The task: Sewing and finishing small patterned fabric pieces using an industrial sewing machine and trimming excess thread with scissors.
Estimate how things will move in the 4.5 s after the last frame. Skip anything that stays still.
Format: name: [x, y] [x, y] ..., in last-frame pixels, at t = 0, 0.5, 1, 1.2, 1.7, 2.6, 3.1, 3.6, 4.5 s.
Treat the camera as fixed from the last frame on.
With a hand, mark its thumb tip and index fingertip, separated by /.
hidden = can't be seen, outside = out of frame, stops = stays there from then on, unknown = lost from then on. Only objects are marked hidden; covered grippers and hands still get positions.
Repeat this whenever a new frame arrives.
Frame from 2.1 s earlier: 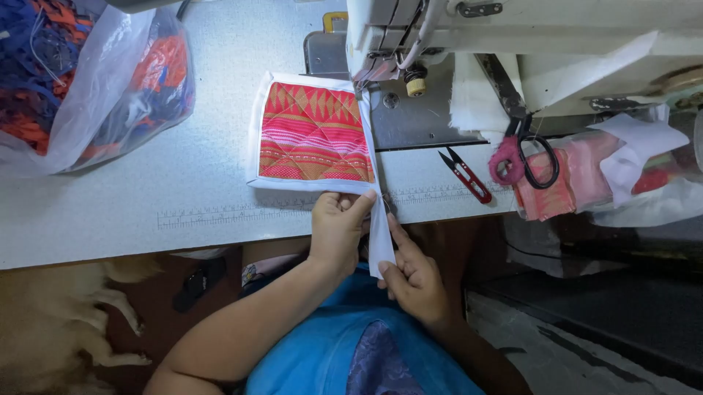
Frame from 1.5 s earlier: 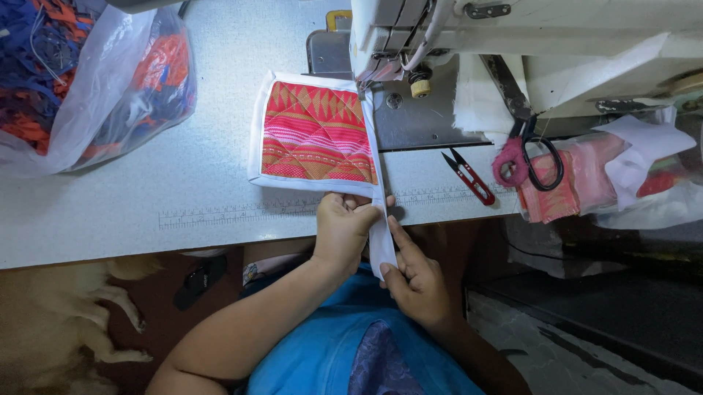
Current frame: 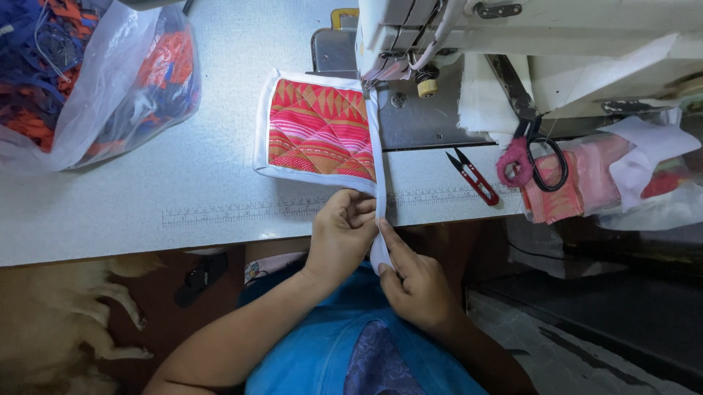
left hand: [381, 218]/[375, 203] [377, 212]/[371, 203] [372, 213]/[364, 199] [367, 223]/[365, 213] [354, 171]/[366, 152] [351, 161]/[374, 136] [361, 193]/[368, 154] [361, 194]/[368, 151] [360, 169]/[368, 133]
right hand: [383, 268]/[383, 220] [381, 266]/[377, 220] [382, 203]/[362, 187] [383, 205]/[367, 189] [366, 207]/[367, 187] [362, 208]/[361, 189] [384, 208]/[366, 193] [377, 216]/[366, 197] [381, 192]/[368, 175]

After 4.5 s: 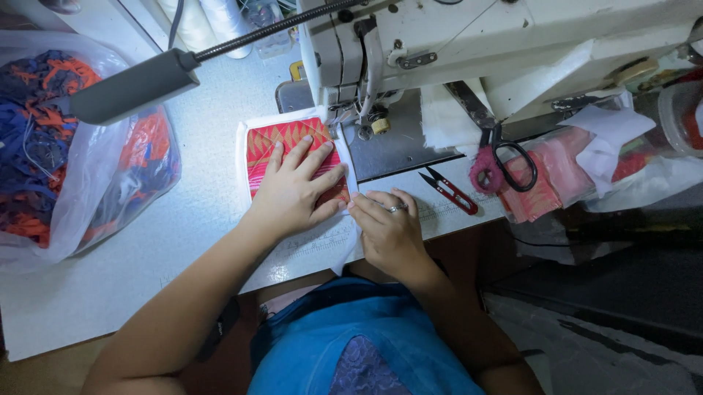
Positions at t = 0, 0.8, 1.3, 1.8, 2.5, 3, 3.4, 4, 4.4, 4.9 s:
red patterned quilted fabric square with white binding: [294, 168] [290, 160] [290, 157] [289, 157] [287, 149] [276, 125] [274, 120] [273, 114] [268, 106] [261, 109]
left hand: [342, 204]/[343, 169] [325, 203]/[337, 192] [323, 199]/[338, 195] [324, 201]/[338, 186] [325, 197]/[341, 178] [314, 166]/[328, 153] [309, 160]/[323, 154] [316, 161]/[322, 153] [311, 150]/[318, 141] [315, 178]/[319, 164]
right hand: [365, 221]/[350, 208] [367, 211]/[354, 213] [362, 214]/[350, 214] [359, 217]/[350, 219] [363, 209]/[352, 211] [354, 177]/[345, 182] [349, 177]/[342, 179] [352, 168]/[340, 168] [351, 162]/[336, 159] [342, 183]/[349, 157]

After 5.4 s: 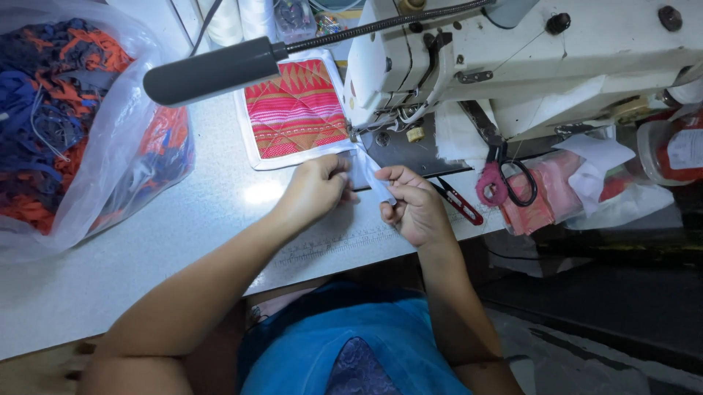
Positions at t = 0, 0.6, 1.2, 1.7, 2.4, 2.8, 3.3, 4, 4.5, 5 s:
left hand: [346, 177]/[353, 173] [356, 163]/[337, 148] [353, 165]/[338, 150] [359, 165]/[342, 147] [374, 191]/[356, 170] [376, 197]/[355, 176] [380, 202]/[354, 176] [353, 161]/[336, 145] [348, 164]/[335, 146] [357, 186]/[340, 162]
right hand: [391, 191]/[379, 178] [386, 199]/[376, 193] [388, 200]/[380, 176] [387, 200]/[381, 174] [386, 209]/[380, 177] [387, 211]/[383, 178] [376, 172]/[369, 160] [375, 174]/[365, 160] [376, 190]/[375, 170] [375, 200]/[370, 177]

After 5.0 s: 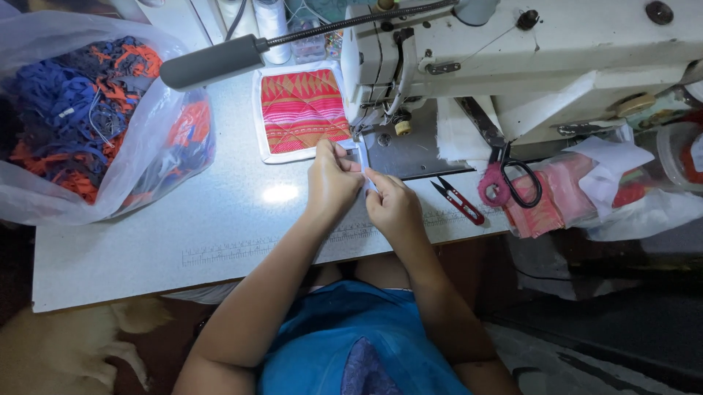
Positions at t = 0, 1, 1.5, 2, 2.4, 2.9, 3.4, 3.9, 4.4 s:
red patterned quilted fabric square with white binding: [304, 112] [305, 108] [305, 106] [303, 100] [300, 97] [296, 96] [294, 99] stops
left hand: [358, 178]/[342, 155] [343, 169]/[353, 158] [353, 176]/[357, 156] [351, 170]/[353, 149] [348, 166]/[352, 145] [343, 161]/[344, 143] [343, 173]/[348, 152] [352, 187]/[356, 163] [354, 200]/[356, 176]
right hand: [374, 192]/[369, 170] [374, 194]/[363, 179] [373, 194]/[362, 177] [374, 186]/[361, 169] [375, 175]/[359, 159] [371, 163]/[356, 150] [368, 159]/[363, 147] [367, 162]/[362, 142] [371, 164]/[359, 156]

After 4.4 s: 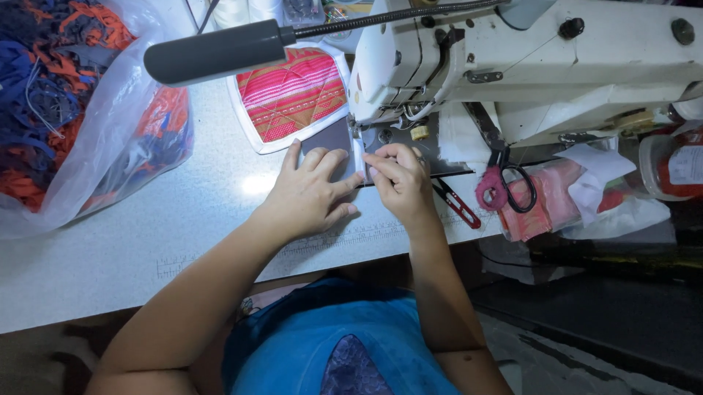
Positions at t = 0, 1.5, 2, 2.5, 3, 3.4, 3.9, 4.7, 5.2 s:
left hand: [357, 208]/[358, 179] [363, 226]/[363, 182] [362, 228]/[363, 185] [363, 227]/[362, 186] [362, 224]/[358, 181] [365, 218]/[357, 177] [362, 206]/[351, 165] [360, 194]/[353, 160] [357, 193]/[355, 158]
right hand: [375, 167]/[363, 158] [387, 176]/[361, 174] [389, 177]/[363, 176] [392, 176]/[364, 174] [389, 183]/[365, 177] [388, 180]/[365, 172] [386, 166]/[360, 157] [362, 153]/[360, 151] [362, 149]/[359, 152]

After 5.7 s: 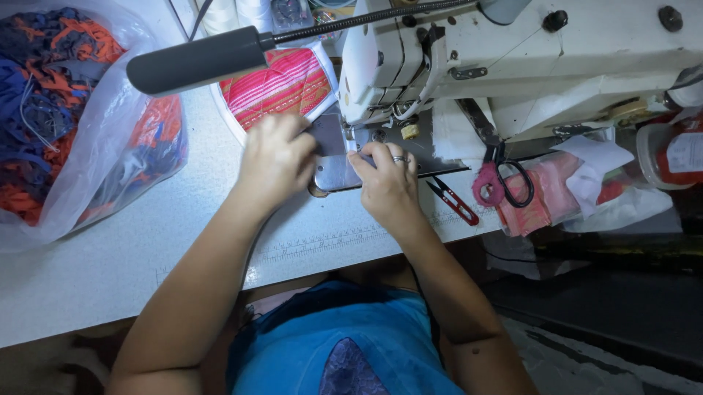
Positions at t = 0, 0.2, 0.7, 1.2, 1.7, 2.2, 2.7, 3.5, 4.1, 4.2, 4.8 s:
red patterned quilted fabric square with white binding: [274, 88] [275, 88] [279, 102] [275, 107] [259, 119] [260, 185] [263, 190] [229, 243] [255, 234] [255, 232] [268, 219]
small red thread snips: [454, 202] [454, 202] [454, 202] [454, 202] [454, 202] [454, 202] [454, 202] [453, 197] [570, 155] [681, 127] hidden
left hand: [313, 161]/[309, 148] [287, 149]/[275, 129] [261, 121]/[224, 83] [298, 147]/[269, 105] [274, 141]/[284, 116] [302, 185]/[268, 171] [328, 113]/[323, 107] [287, 167]/[284, 174] [292, 161]/[291, 161] [291, 158]/[289, 157] [294, 165]/[281, 172]
right hand: [365, 165]/[354, 161] [369, 166]/[352, 158] [370, 165]/[352, 154] [368, 162]/[354, 149] [369, 164]/[354, 150] [372, 166]/[360, 160] [373, 161]/[366, 160] [457, 209]/[462, 189] [561, 166]/[587, 137] [688, 124]/outside outside/[697, 64]

